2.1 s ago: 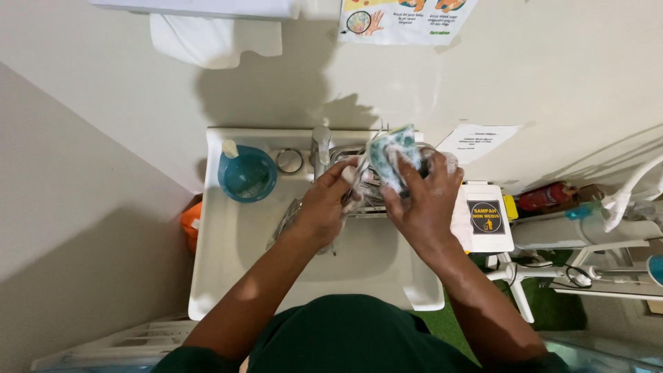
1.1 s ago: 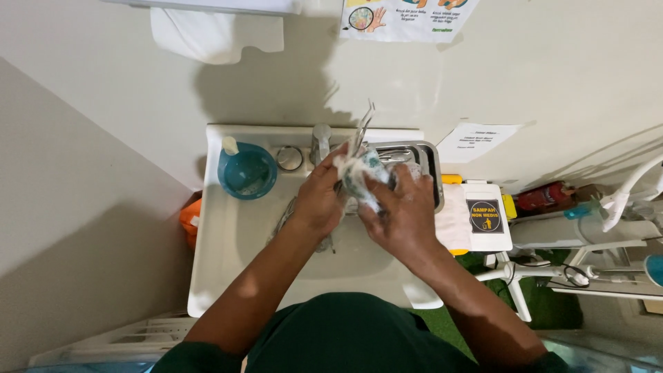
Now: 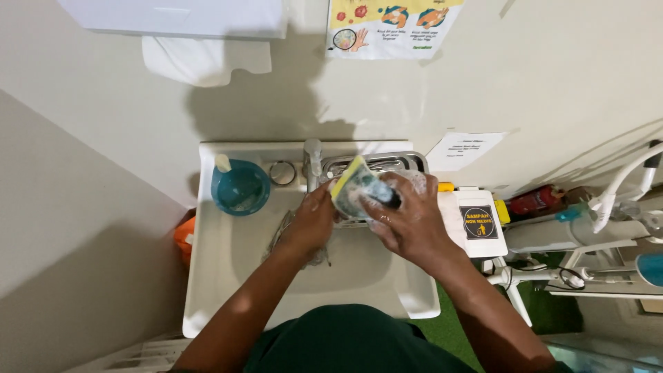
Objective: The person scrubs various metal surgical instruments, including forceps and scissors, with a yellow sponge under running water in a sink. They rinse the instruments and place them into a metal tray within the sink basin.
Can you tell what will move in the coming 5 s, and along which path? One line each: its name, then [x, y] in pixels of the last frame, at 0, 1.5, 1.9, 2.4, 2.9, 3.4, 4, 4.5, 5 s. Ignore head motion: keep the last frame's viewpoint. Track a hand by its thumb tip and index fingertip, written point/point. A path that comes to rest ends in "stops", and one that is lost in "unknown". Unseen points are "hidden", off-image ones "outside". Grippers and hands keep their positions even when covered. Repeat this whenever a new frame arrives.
yellow and green sponge: [359, 189] [412, 130] [389, 144] [390, 142] [401, 135] [393, 148] [361, 164] [361, 180] [386, 156]
curved metal tweezers: hidden [350, 174] [344, 180] [339, 174] [341, 169] [336, 154] [334, 146] [328, 142] [350, 161]
left hand: [333, 190]/[343, 181] [340, 193]/[345, 175] [341, 187]/[339, 175] [328, 192]/[334, 169] [326, 191]/[332, 169] [335, 177]/[339, 171] [348, 192]/[345, 167] [339, 192]/[334, 165] [341, 193]/[342, 167]
right hand: [372, 225]/[365, 201] [403, 169]/[405, 143] [397, 175]/[391, 155] [396, 173]/[390, 158] [398, 168]/[392, 155] [396, 180]/[402, 143] [370, 200]/[369, 166] [366, 206]/[358, 175] [392, 194]/[390, 158]

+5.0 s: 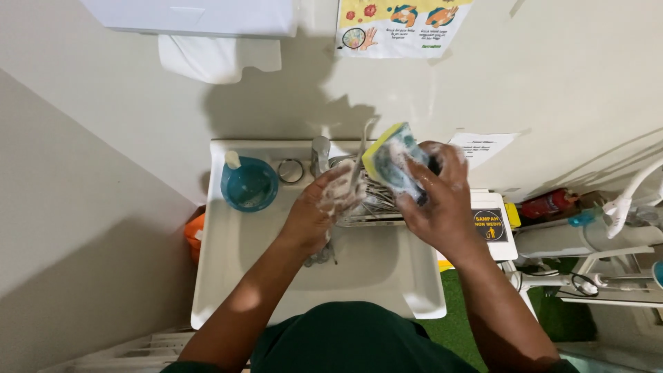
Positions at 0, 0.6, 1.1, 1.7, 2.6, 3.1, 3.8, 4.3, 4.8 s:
yellow and green sponge: [395, 159] [400, 132] [377, 167] [397, 164] [408, 135] [390, 136] [398, 140] [416, 187] [448, 204]
curved metal tweezers: [358, 163] [368, 184] [358, 199] [361, 163] [366, 167] [363, 185] [360, 204] [293, 241] hidden
left hand: [348, 194]/[350, 168] [361, 218]/[364, 185] [357, 216]/[366, 197] [360, 211]/[355, 180] [353, 220]/[353, 184] [354, 226]/[357, 193] [351, 252]/[359, 227] [294, 267]/[286, 246] [338, 233]/[343, 223]
right hand: [400, 196]/[399, 161] [404, 173]/[395, 154] [393, 205]/[381, 183] [410, 187]/[389, 174] [410, 161]/[404, 140] [400, 162]/[395, 136] [397, 162]/[404, 143] [411, 208]/[428, 184] [438, 222]/[460, 200]

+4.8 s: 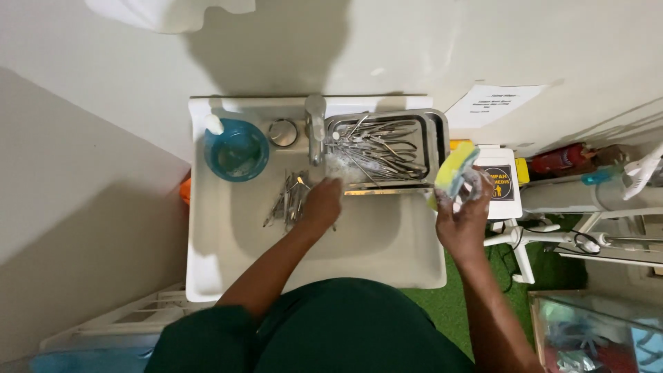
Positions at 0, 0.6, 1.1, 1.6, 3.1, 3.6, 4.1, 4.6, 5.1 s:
yellow and green sponge: [456, 172] [462, 173] [420, 114] [394, 121] [401, 98] [369, 107] [352, 133] [419, 80] [425, 158]
thin hooked metal dental probe: hidden hidden [379, 163] [363, 164] [337, 143] [339, 163] [329, 164] [354, 144] [352, 142]
left hand: [334, 196]/[339, 185] [367, 164]/[373, 153] [372, 185]/[373, 170] [358, 188]/[359, 170] [337, 171]/[343, 154] [334, 177]/[348, 146] [329, 183]/[343, 154] [330, 187]/[345, 149] [334, 179]/[345, 147]
right hand: [443, 191]/[470, 168] [447, 191]/[476, 167] [426, 141]/[415, 127] [403, 148]/[387, 142] [400, 141]/[396, 106] [368, 147]/[376, 109] [363, 159]/[352, 149] [406, 126]/[405, 98] [422, 157]/[420, 124]

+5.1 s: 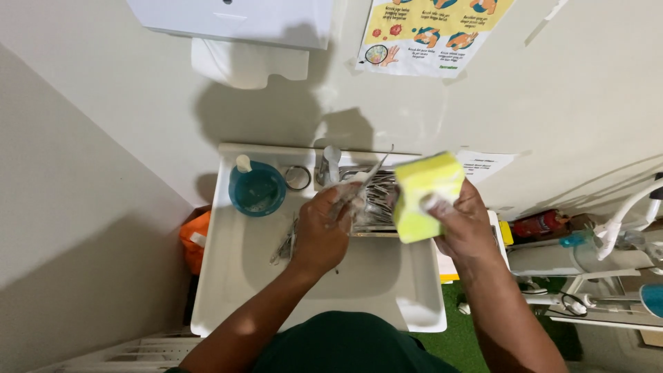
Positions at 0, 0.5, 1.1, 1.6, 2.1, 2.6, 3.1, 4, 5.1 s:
yellow and green sponge: [427, 195] [408, 180] [446, 160] [404, 185] [389, 196] [387, 195] [391, 190] [446, 158] [376, 225]
thin hooked metal dental probe: [367, 182] [355, 194] [371, 183] [360, 201] [349, 209] [353, 206] [354, 202] [365, 206] [329, 188]
left hand: [351, 212]/[361, 186] [355, 207]/[360, 190] [356, 208]/[363, 188] [352, 218]/[364, 200] [347, 219]/[356, 202] [351, 218]/[360, 205] [352, 218]/[362, 198] [352, 220]/[363, 205] [325, 168]/[336, 155]
right hand: [426, 193]/[421, 169] [405, 183]/[419, 155] [439, 169]/[450, 139] [408, 202]/[405, 172] [398, 210]/[391, 175] [396, 212]/[391, 174] [387, 195]/[402, 167] [424, 177]/[422, 169] [388, 238]/[369, 217]

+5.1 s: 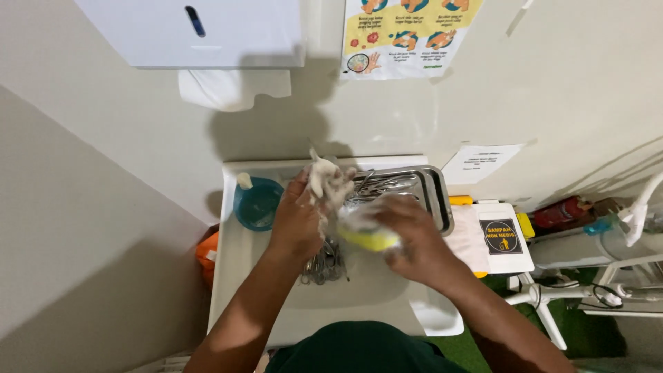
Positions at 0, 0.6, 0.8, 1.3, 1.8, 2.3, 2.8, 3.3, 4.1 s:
yellow and green sponge: [370, 230] [382, 196] [363, 228] [378, 237] [383, 224] [368, 231] [384, 222] [371, 235] [373, 239]
thin hooked metal dental probe: [323, 197] [341, 199] [341, 188] [337, 174] [332, 175] [328, 172] [324, 177] [326, 195] [370, 157]
left hand: [317, 177]/[327, 164] [329, 159]/[347, 149] [334, 157]/[351, 147] [328, 147]/[348, 144] [323, 151]/[339, 137] [315, 152]/[320, 135] [311, 153]/[322, 143] [309, 148]/[320, 152] [360, 189]/[374, 180]
right hand: [384, 242]/[362, 222] [403, 214]/[383, 185] [386, 240]/[368, 209] [410, 241]/[377, 223] [399, 233]/[371, 224] [387, 235]/[357, 224] [388, 229]/[370, 223] [367, 243]/[357, 232] [374, 248]/[361, 224]

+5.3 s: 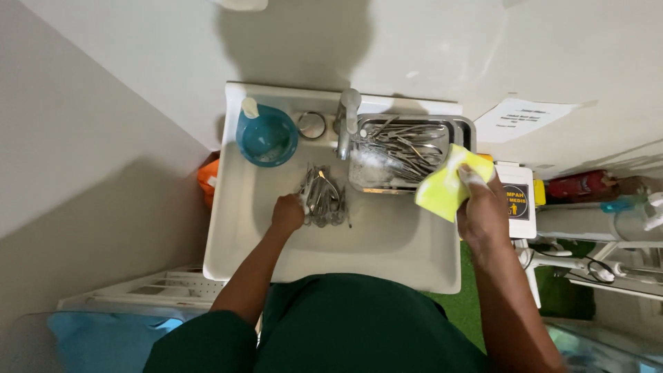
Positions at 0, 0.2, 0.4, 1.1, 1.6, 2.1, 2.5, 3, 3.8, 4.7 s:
yellow and green sponge: [452, 183] [470, 188] [467, 199] [450, 237] [442, 222] [420, 221] [410, 198] [421, 181] [384, 133] [372, 147]
curved metal dental instrument: hidden hidden hidden hidden [414, 132] [415, 108] [399, 149] [384, 170] [363, 174] hidden
left hand: [300, 207]/[298, 202] [308, 205]/[305, 198] [345, 192]/[347, 182] [408, 157]/[409, 152] [420, 141]/[421, 132] [417, 140]/[405, 114] [398, 149]/[405, 122] [378, 174]/[399, 168] [369, 134]/[395, 131] [370, 114]/[372, 101]
right hand: [465, 169]/[466, 155] [484, 179]/[477, 175] [489, 189]/[471, 185] [464, 227]/[451, 226] [453, 204]/[445, 198] [436, 187]/[414, 169] [421, 159]/[416, 145] [413, 145]/[408, 133] [378, 173]/[377, 141] [376, 166]/[384, 144]

